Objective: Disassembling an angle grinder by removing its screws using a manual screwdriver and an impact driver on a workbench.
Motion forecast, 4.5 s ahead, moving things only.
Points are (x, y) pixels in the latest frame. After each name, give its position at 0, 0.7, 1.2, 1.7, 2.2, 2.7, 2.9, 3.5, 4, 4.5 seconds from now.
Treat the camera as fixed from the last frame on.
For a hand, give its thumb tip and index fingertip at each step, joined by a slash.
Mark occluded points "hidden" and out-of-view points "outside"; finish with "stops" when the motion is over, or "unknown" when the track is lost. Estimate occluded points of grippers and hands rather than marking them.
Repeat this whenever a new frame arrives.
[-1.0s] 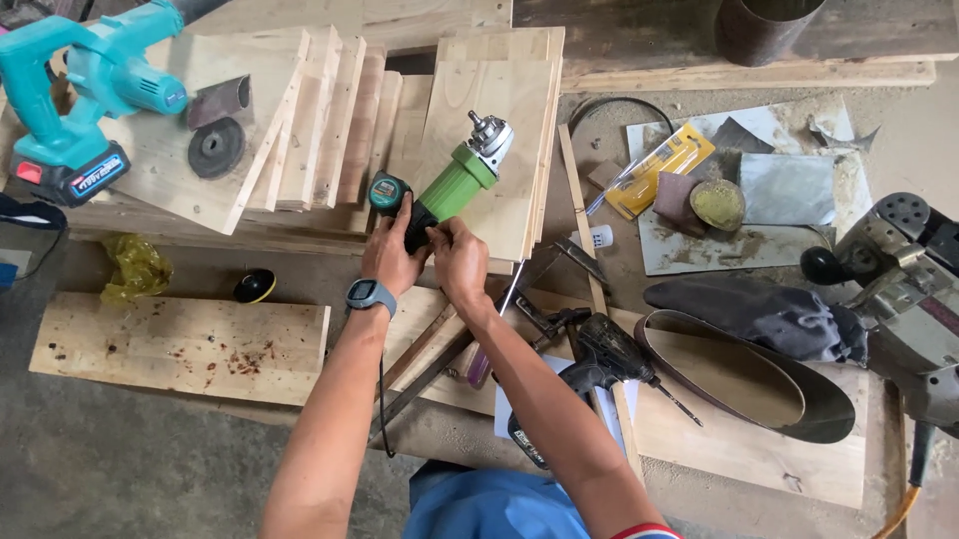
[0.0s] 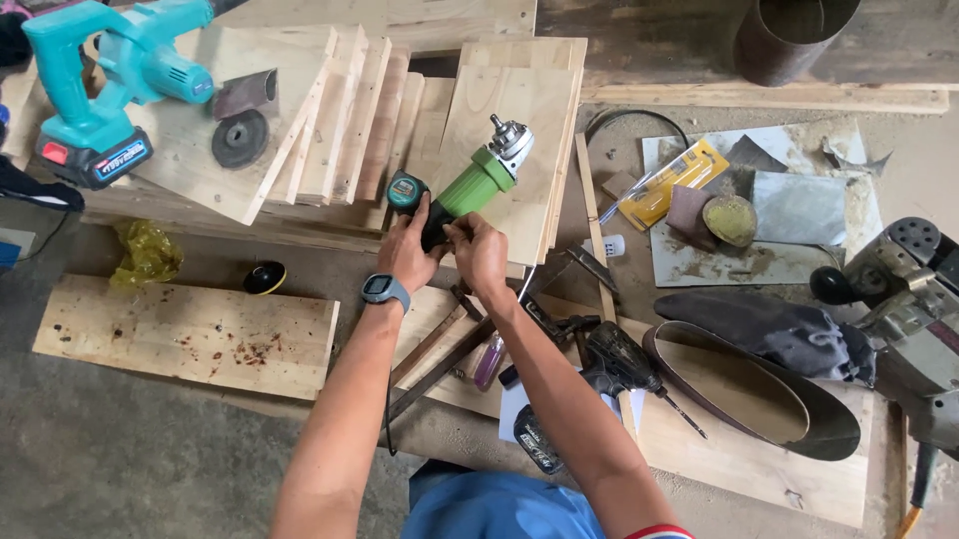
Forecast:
right hand: (446, 224)/(453, 232) (446, 224)/(455, 230) (447, 225)/(449, 228) (447, 227)/(452, 225) (446, 225)/(450, 227) (456, 237)/(459, 231) (455, 237)/(459, 233) (462, 235)/(464, 234) stops

